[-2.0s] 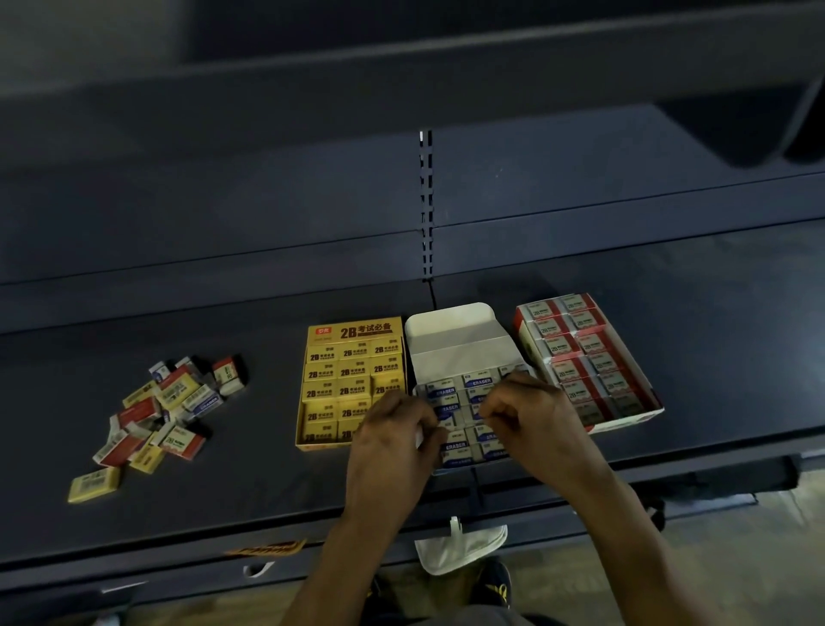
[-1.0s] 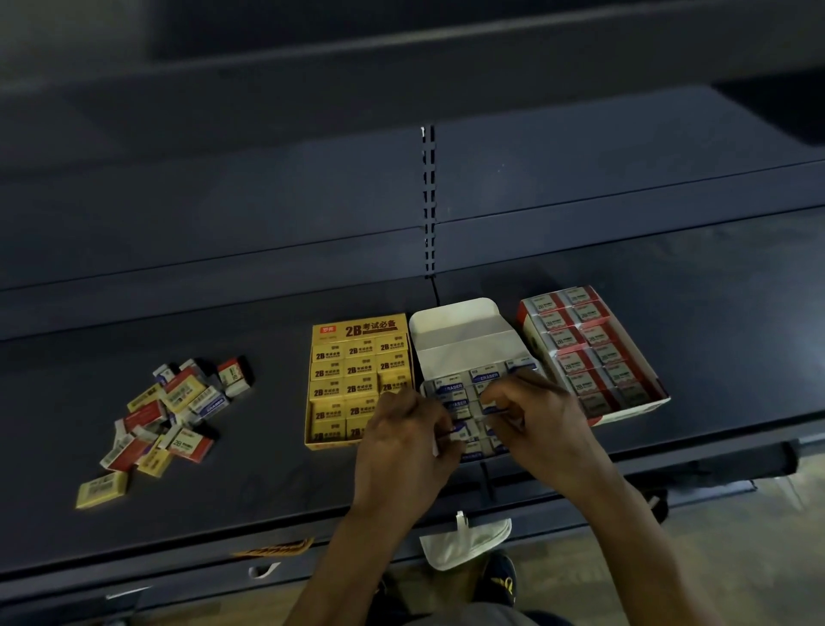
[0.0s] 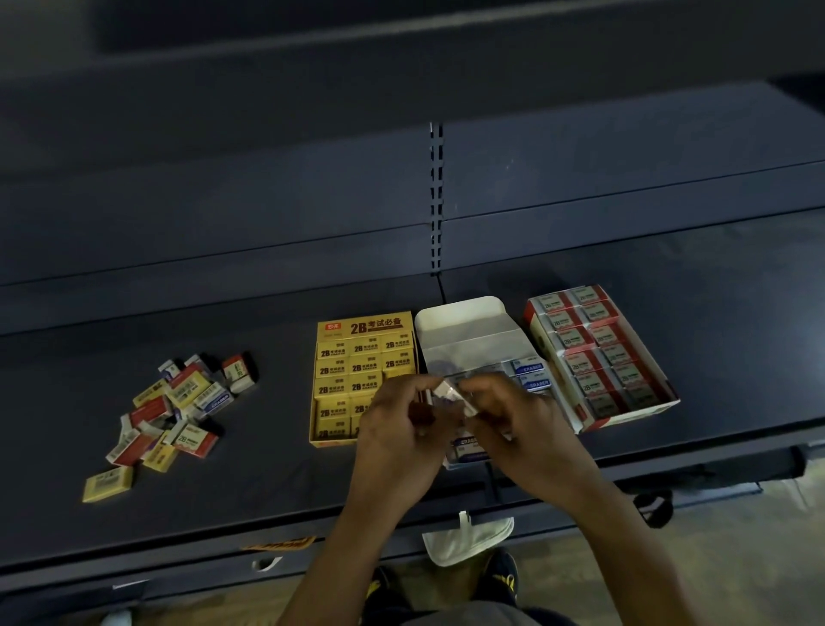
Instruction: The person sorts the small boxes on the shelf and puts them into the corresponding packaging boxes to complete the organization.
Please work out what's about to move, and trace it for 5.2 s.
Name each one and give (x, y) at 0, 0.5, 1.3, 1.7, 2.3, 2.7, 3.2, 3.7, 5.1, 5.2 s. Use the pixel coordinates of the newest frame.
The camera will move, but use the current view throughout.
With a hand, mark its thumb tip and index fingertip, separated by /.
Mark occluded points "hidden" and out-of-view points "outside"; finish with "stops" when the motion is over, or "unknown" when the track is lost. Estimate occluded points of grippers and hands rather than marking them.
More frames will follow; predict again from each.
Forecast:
blue and white eraser: (454, 398) (459, 419) stops
yellow 2B eraser: (190, 390) (190, 390) (190, 390) (190, 390) (190, 390) (190, 390) (199, 390) (260, 380) (396, 375) (395, 377)
red and white eraser: (195, 440) (195, 440) (195, 440) (195, 440) (195, 440) (195, 440) (194, 438) (224, 423) (329, 418) (331, 418)
left hand: (457, 402)/(452, 376) (460, 434)/(458, 410) (457, 434)/(450, 424) (405, 412)/(406, 413) (260, 443)/(260, 425) (186, 479)/(197, 429) (203, 461)/(201, 424) (242, 444)/(224, 414) (340, 434)/(331, 410) (341, 434)/(330, 412)
right hand: (465, 418)/(456, 392) (478, 414)/(469, 410) (499, 416)/(494, 410) (484, 401)/(478, 397) (283, 428)/(274, 416) (222, 406)/(208, 377) (184, 405)/(186, 376) (251, 387)/(244, 357) (396, 387)/(387, 357) (390, 390)/(376, 364)

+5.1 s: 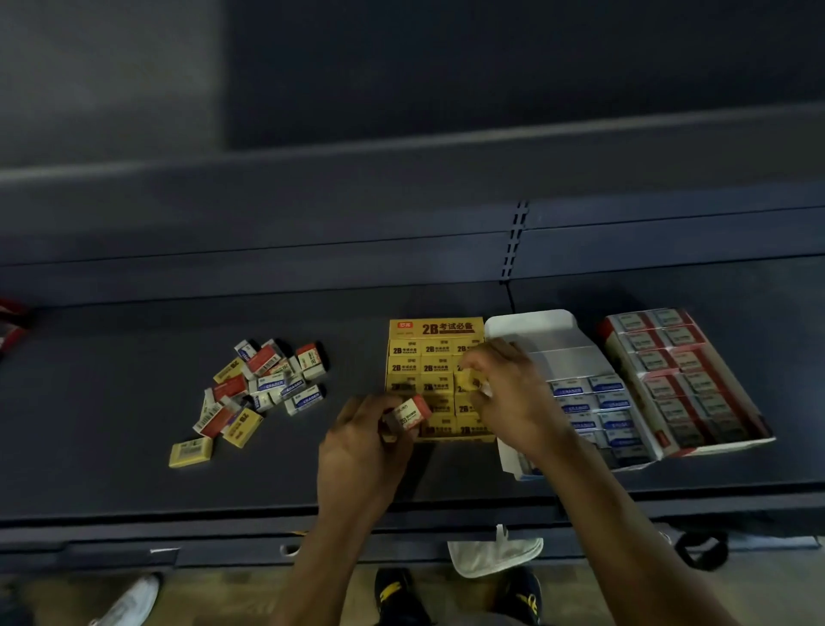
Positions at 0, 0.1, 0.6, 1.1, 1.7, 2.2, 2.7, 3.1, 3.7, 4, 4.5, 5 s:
red and white eraser: (409, 414) (410, 414) (415, 414) (435, 402) (541, 394) (710, 358) (693, 355) stops
left hand: (413, 431)/(406, 407) (414, 432)/(405, 409) (419, 438)/(410, 411) (436, 424)/(430, 394) (517, 419)/(515, 380) (548, 426)/(540, 388) (560, 427)/(551, 397) (539, 424)/(534, 393) (387, 417)/(380, 393) (314, 447)/(309, 408) (247, 427)/(252, 389) (263, 402)/(257, 384)
right hand: (469, 391)/(462, 361) (463, 394)/(450, 366) (473, 388)/(458, 366) (465, 400)/(453, 373) (544, 404)/(539, 378) (719, 366)/(705, 342) (713, 362)/(690, 345) (641, 380)/(629, 359) (406, 423)/(397, 403) (348, 414)/(333, 391) (308, 406)/(290, 387) (308, 400)/(298, 377)

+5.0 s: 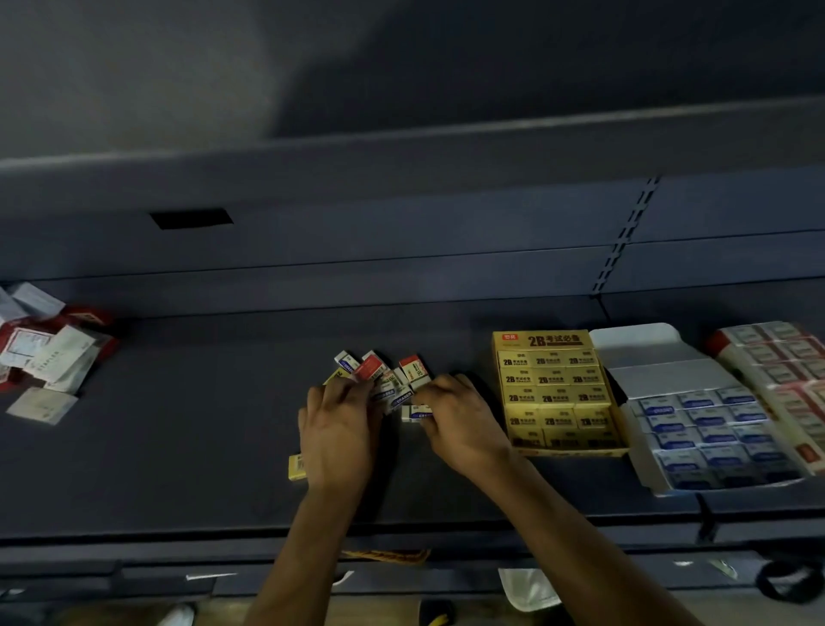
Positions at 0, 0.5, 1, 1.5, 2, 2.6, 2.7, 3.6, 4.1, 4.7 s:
blue and white eraser: (418, 413) (468, 401) (572, 408) (694, 423) (760, 426) stops
blue and white eraser: (380, 396) (428, 397) (540, 412) (656, 430) (733, 452) (753, 453) (758, 454) (738, 455) (726, 455) (726, 455)
left hand: (372, 414)/(366, 395) (419, 412)/(416, 389) (530, 427)/(526, 409) (647, 446)/(633, 425) (712, 476)/(712, 445) (735, 477)/(735, 454) (740, 478)/(743, 452) (691, 438)/(696, 419) (559, 434)/(562, 416) (431, 423)/(425, 407)
right hand: (422, 412)/(408, 389) (477, 411)/(464, 392) (582, 425)/(571, 403) (700, 434)/(683, 413) (773, 433)/(748, 410) (752, 438)/(750, 432) (763, 434)/(750, 429) (747, 429)/(726, 416) (596, 429)/(579, 417) (458, 420)/(442, 409)

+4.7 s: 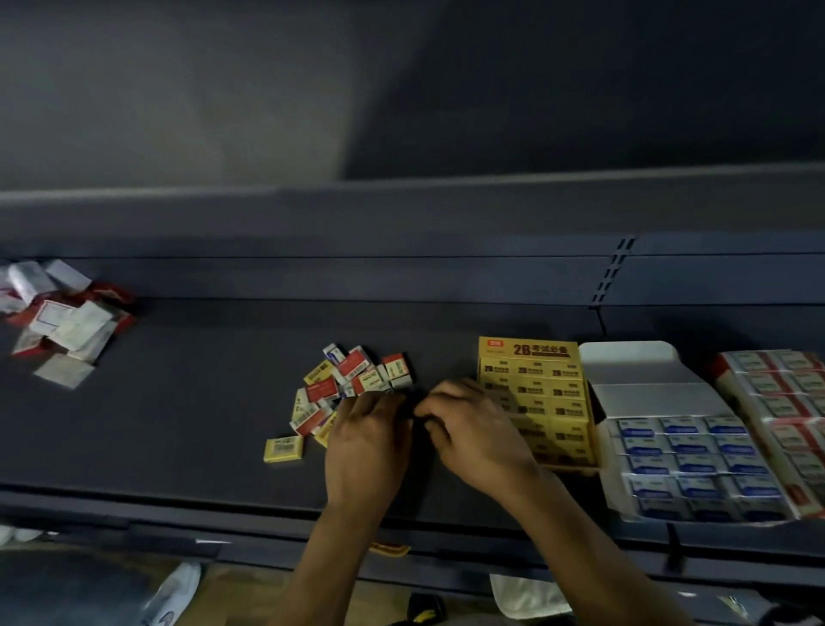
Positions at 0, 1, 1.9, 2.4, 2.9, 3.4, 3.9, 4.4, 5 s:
red and white eraser: (397, 370) (406, 406) (526, 409) (652, 423) (754, 426) (814, 436) (804, 437) stops
blue and white eraser: hidden (380, 403) (479, 409) (619, 455) (674, 483) (712, 484) (710, 479) (687, 483) (658, 487)
left hand: (402, 422)/(399, 406) (373, 423)/(374, 406) (471, 427)/(479, 402) (611, 469)/(628, 443) (692, 511)/(702, 482) (741, 498)/(722, 469) (734, 494)/(721, 463) (698, 469)/(683, 452) (473, 435)/(467, 402)
right hand: (426, 421)/(413, 409) (413, 402)/(392, 370) (531, 422)/(527, 396) (661, 440)/(657, 414) (759, 441)/(760, 421) (822, 460)/(818, 425) (806, 444)/(818, 443) (731, 452)/(726, 438) (504, 443)/(492, 423)

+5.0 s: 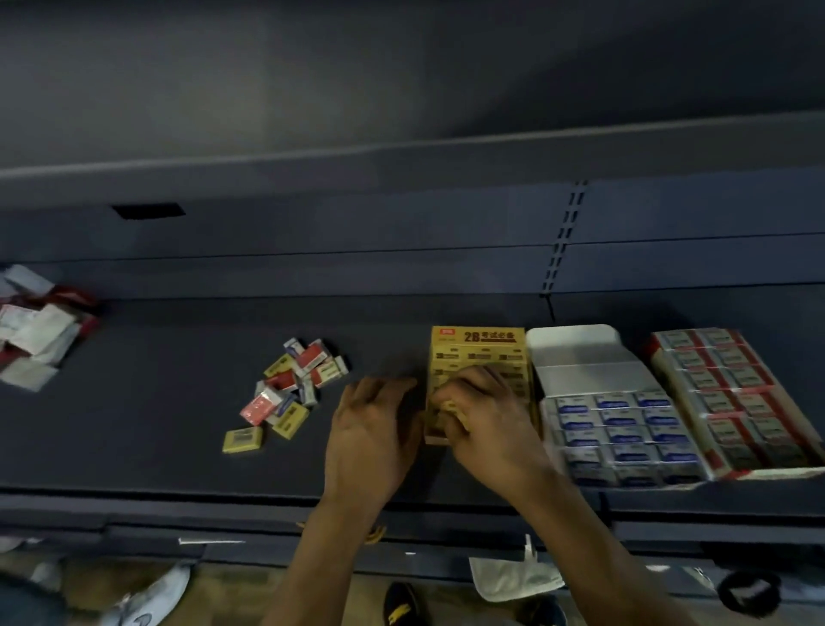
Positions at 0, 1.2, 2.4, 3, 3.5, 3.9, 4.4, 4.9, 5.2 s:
yellow 2B eraser: (290, 419) (307, 427) (473, 408) (498, 402) (479, 409) (478, 411) (479, 397) stops
red and white eraser: (260, 407) (267, 399) (431, 395) (429, 385) (413, 396) (424, 398) (440, 402) (480, 399) (542, 407)
left hand: (417, 416)/(413, 386) (260, 407)/(258, 386) (433, 392)/(428, 381) (453, 392)/(445, 364) (435, 403)/(421, 374) (444, 408)/(425, 379) (456, 418)/(452, 380) (485, 420)/(484, 385) (549, 427)/(534, 382)
right hand: (448, 423)/(436, 405) (298, 438)/(297, 411) (466, 422)/(472, 397) (507, 411)/(493, 385) (491, 427)/(473, 400) (488, 430)/(478, 418) (518, 429)/(496, 408) (506, 422)/(490, 364) (544, 422)/(530, 391)

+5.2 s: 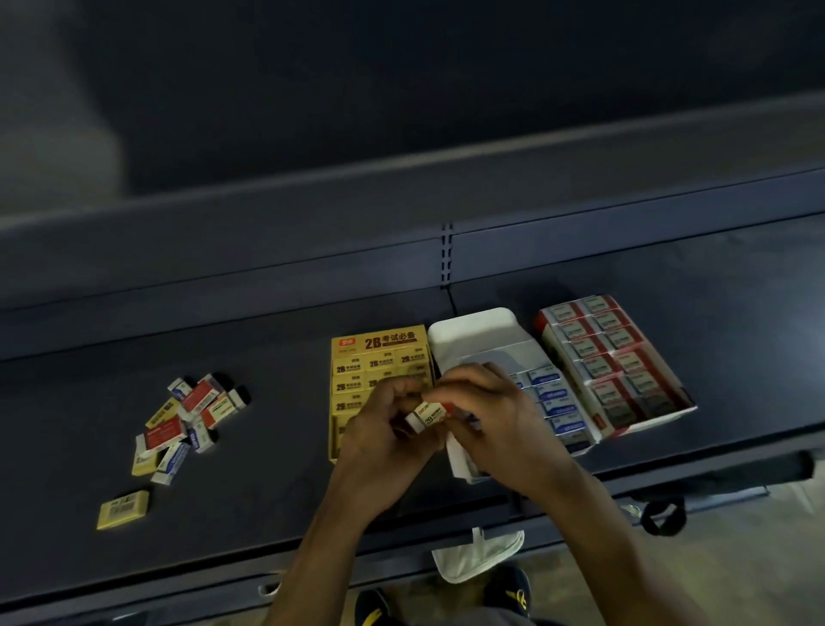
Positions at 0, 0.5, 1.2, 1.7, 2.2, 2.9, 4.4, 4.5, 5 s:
red and white eraser: (431, 413) (574, 382) (631, 358) stops
blue and white eraser: (170, 462) (170, 462) (170, 462) (170, 462) (170, 462) (170, 462) (254, 442) (280, 434) (351, 421)
blue and white eraser: (200, 434) (200, 434) (200, 434) (200, 434) (200, 434) (200, 434) (294, 425) (320, 419) (386, 417)
left hand: (448, 426)/(428, 384) (533, 418)/(526, 374) (568, 418)/(524, 378) (560, 416)/(515, 377) (397, 455)/(367, 414) (180, 527)/(151, 492) (251, 458)/(248, 439) (276, 451)/(275, 432) (343, 440)/(347, 418)
right hand: (444, 422)/(424, 395) (583, 398)/(570, 367) (646, 367)/(632, 358) (627, 372)/(611, 357) (430, 435)/(419, 421) (231, 506)/(216, 485) (299, 433)/(277, 400) (326, 426)/(304, 395) (393, 420)/(372, 406)

